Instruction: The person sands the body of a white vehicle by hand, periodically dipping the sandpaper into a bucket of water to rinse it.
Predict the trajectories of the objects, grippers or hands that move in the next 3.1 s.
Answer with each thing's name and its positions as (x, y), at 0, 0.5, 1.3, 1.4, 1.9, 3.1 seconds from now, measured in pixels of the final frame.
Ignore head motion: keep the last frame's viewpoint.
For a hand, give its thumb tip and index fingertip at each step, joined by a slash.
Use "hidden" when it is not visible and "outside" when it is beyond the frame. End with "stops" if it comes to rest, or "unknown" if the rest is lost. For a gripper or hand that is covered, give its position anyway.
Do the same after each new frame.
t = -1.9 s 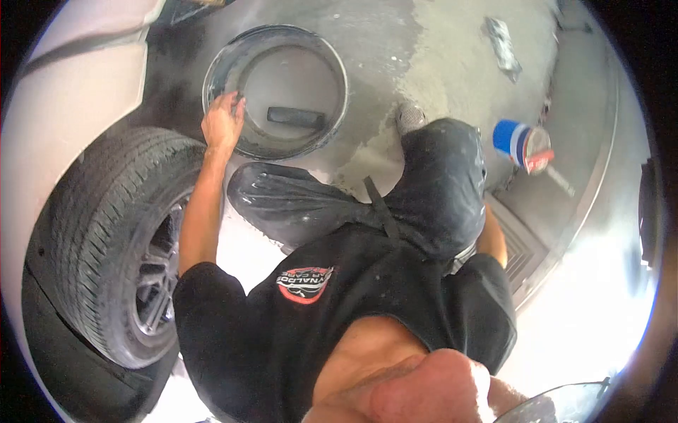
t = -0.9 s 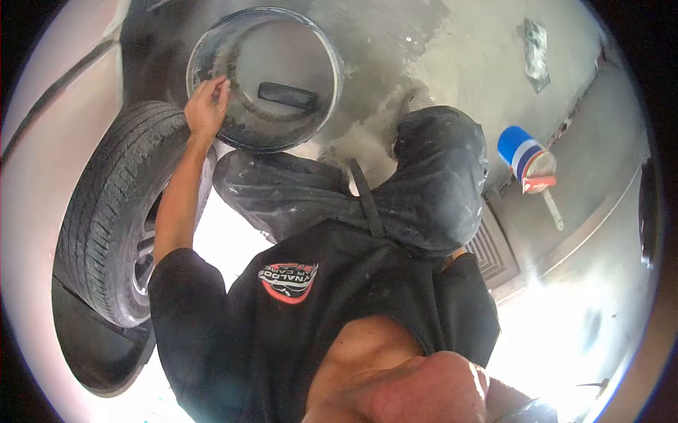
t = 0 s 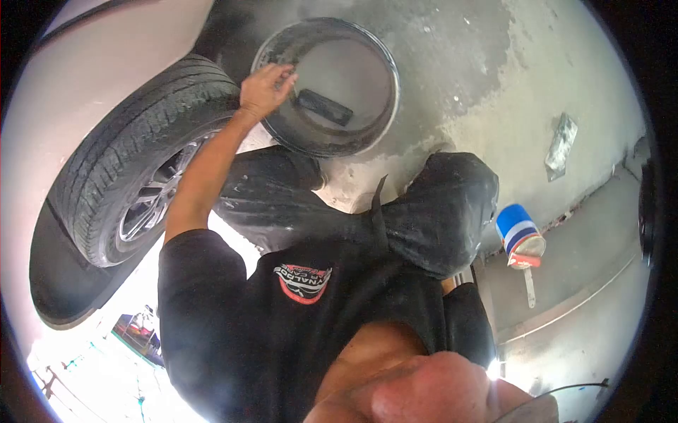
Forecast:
left hand: (294, 78)/(290, 69) (297, 78)/(291, 66) (293, 110)/(288, 86) (282, 119)/(275, 88) (262, 111)/(254, 77) (263, 101)/(255, 70)
right hand: (388, 376)/(384, 367) (419, 267)/(420, 260) (337, 59)/(343, 46) (339, 53)/(348, 45) (340, 73)/(339, 67) unknown

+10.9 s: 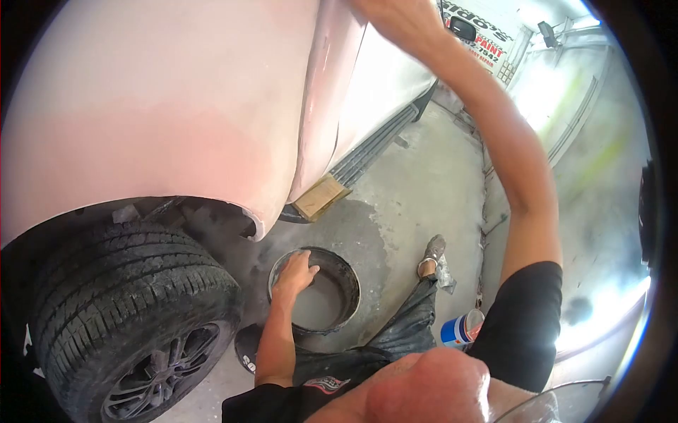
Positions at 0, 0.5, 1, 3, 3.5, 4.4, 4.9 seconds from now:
sandpaper sheet with dark sanding pad: hidden hidden outside (363, 63) (420, 132) (465, 210) hidden

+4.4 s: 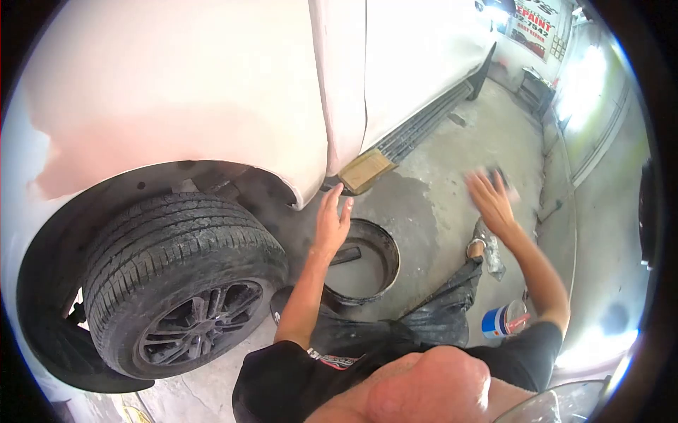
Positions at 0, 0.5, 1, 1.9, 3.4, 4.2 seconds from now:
sandpaper sheet with dark sanding pad: (500, 185) hidden hidden hidden (406, 30) hidden
left hand: (352, 200)/(342, 183) outside (363, 50)/(318, 32) (355, 294)/(352, 293) (377, 263)/(375, 243) (371, 249)/(365, 233)
right hand: (481, 203)/(469, 181) (494, 323)/(500, 312) (504, 312)/(509, 300) (495, 331)/(500, 322) (396, 55)/(367, 34) outside

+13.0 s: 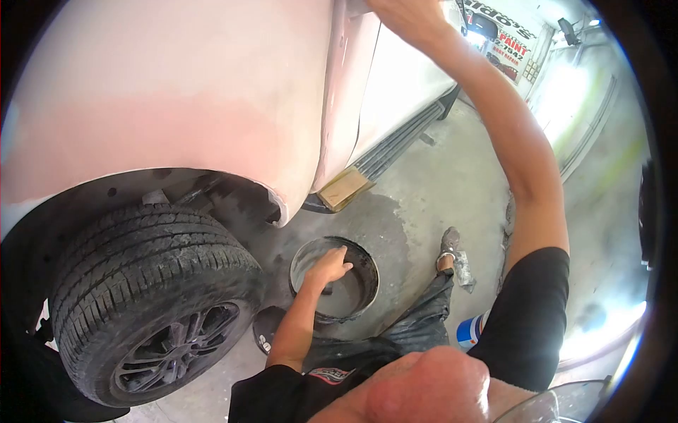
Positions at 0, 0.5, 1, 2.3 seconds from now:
sandpaper sheet with dark sanding pad: (362, 6) hidden hidden (358, 45)

